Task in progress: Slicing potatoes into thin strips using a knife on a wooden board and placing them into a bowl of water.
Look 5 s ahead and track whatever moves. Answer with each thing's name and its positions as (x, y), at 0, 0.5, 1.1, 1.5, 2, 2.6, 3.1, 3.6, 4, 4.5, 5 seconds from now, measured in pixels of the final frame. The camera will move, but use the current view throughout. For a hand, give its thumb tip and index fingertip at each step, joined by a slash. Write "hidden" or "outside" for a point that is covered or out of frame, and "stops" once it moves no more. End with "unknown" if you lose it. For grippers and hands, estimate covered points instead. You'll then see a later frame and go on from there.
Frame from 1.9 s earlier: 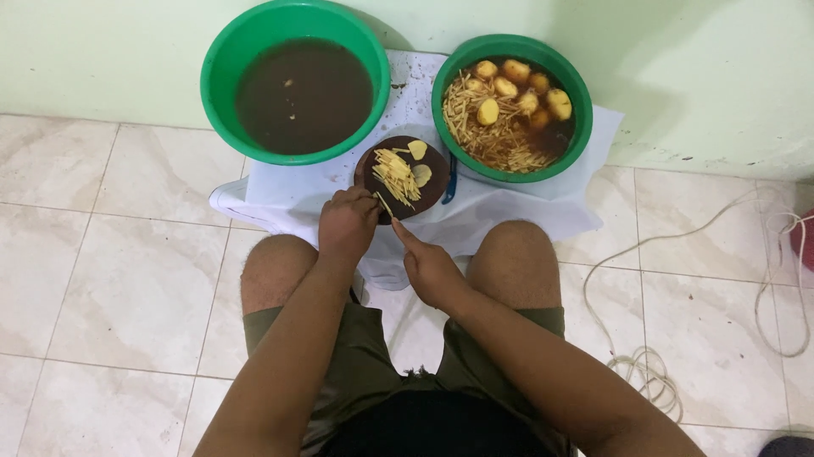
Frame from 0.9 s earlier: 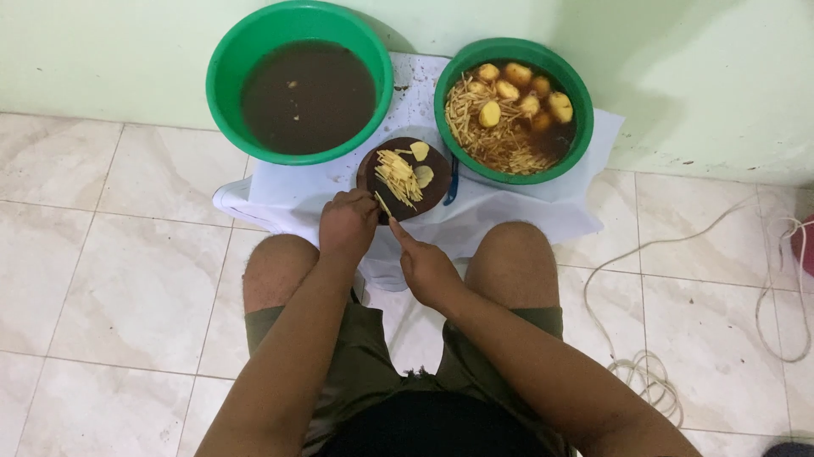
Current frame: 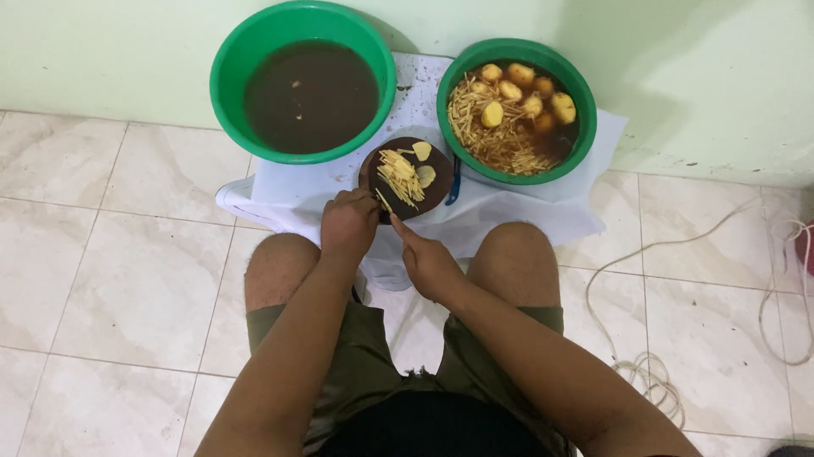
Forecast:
kitchen knife: (387, 208) (385, 199) (400, 193) (408, 206) (408, 204) (407, 210) (396, 212) (391, 215) stops
left hand: (373, 204)/(371, 213) (370, 203)/(369, 216) (372, 206)/(379, 207) (388, 210)/(398, 193) (390, 211)/(395, 199) (406, 217)/(392, 183) (376, 210)/(371, 203) (370, 205)/(371, 214) (371, 206)/(371, 213) (373, 204)/(373, 213) (373, 210)/(375, 209)
right hand: (411, 247)/(395, 216) (409, 238)/(393, 208) (420, 231)/(407, 200) (428, 228)/(412, 198) (423, 232)/(419, 210) (428, 243)/(420, 221) (421, 252)/(403, 218) (416, 255)/(398, 222) stops

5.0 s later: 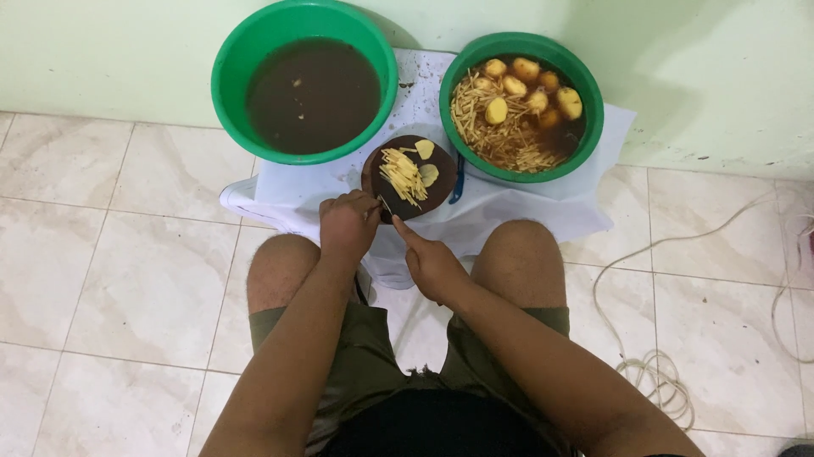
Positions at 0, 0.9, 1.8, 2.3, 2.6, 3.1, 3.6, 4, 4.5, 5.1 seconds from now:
kitchen knife: (389, 211) (389, 209) (437, 201) (463, 180) (467, 182) (404, 216) (407, 218) (398, 211) (397, 209) (398, 203)
oval potato slice: (429, 174) (429, 174) (429, 174) (401, 182) (385, 187) (360, 194) (376, 207) (381, 202) (382, 201) (387, 199)
left hand: (375, 208)/(377, 207) (375, 205)/(374, 206) (396, 187)/(392, 186) (426, 183)/(421, 175) (427, 174)/(424, 170) (350, 189)/(353, 181) (366, 206)/(360, 201) (380, 210)/(372, 195) stops
right hand: (415, 251)/(397, 218) (413, 247)/(396, 217) (451, 232)/(440, 195) (474, 217)/(473, 183) (475, 214)/(475, 181) (429, 241)/(410, 217) (429, 237)/(410, 213) (424, 247)/(407, 218) (426, 247)/(405, 214) (420, 241)/(404, 209)

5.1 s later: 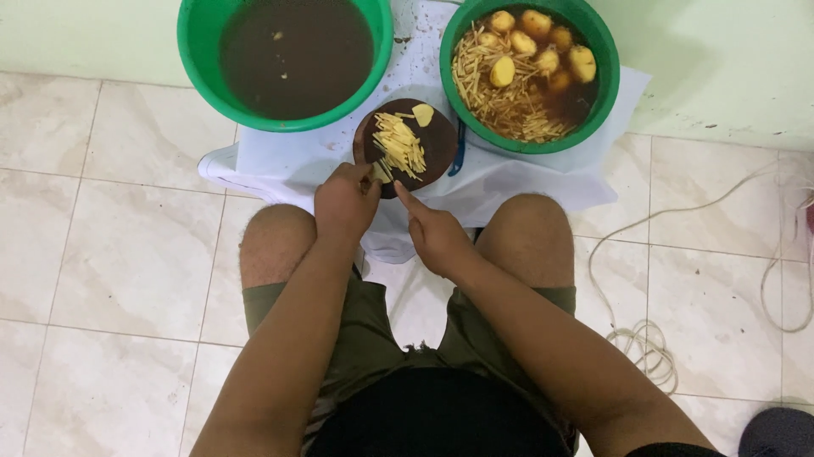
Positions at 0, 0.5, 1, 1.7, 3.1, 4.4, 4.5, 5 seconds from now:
right hand: (417, 219)/(399, 184) (414, 215)/(396, 186) (415, 219)/(395, 187) (410, 215)/(389, 184) (414, 233)/(394, 200) (409, 224)/(390, 190) (411, 224)/(393, 188) (418, 232)/(399, 198)

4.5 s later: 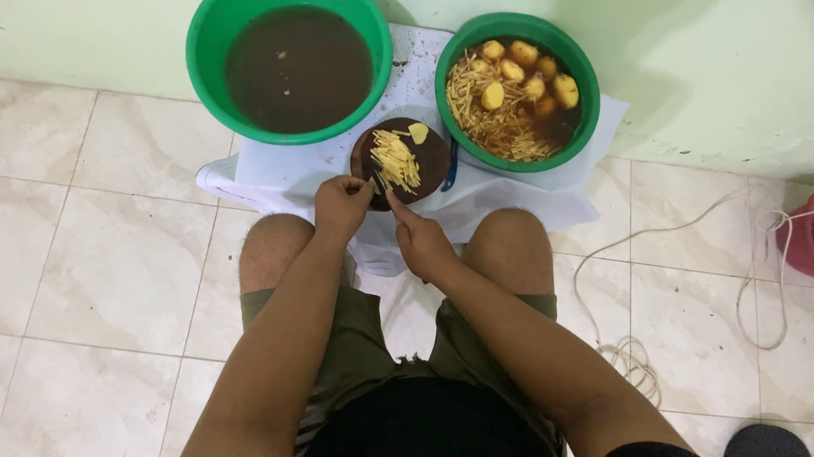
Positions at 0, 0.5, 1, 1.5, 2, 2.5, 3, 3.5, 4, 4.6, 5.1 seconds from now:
kitchen knife: (383, 188) (388, 196) (389, 196) (383, 188) (382, 189) (402, 191) (399, 192) (396, 195) (392, 191) (390, 189) (386, 185)
heart-shaped potato slice: (418, 132) (418, 132) (418, 132) (418, 132) (418, 132) (418, 132) (425, 126) (365, 186) (376, 183) stops
left hand: (362, 189)/(364, 191) (362, 188)/(361, 191) (365, 191)/(362, 193) (363, 191)/(363, 192) (364, 191)/(362, 193) (384, 140)/(384, 127) (418, 127)/(415, 121) (357, 188)/(350, 181) (372, 194)/(367, 181) stops

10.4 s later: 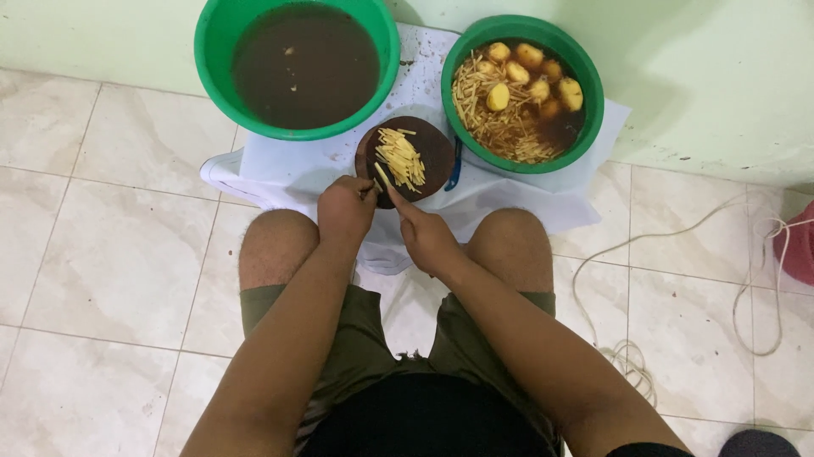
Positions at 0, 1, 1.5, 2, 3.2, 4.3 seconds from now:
kitchen knife: (384, 184) (381, 185) (382, 189) (384, 186) (407, 184) (614, 184)
left hand: (370, 191)/(368, 187) (371, 189)/(369, 193) (369, 187)/(367, 190) (368, 190)/(365, 186) (398, 199)/(411, 171) (392, 204)/(390, 200)
right hand: (409, 220)/(392, 188) (404, 221)/(390, 188) (407, 227)/(390, 195) (408, 219)/(392, 186) (420, 198)/(419, 181) (604, 210)/(625, 191)

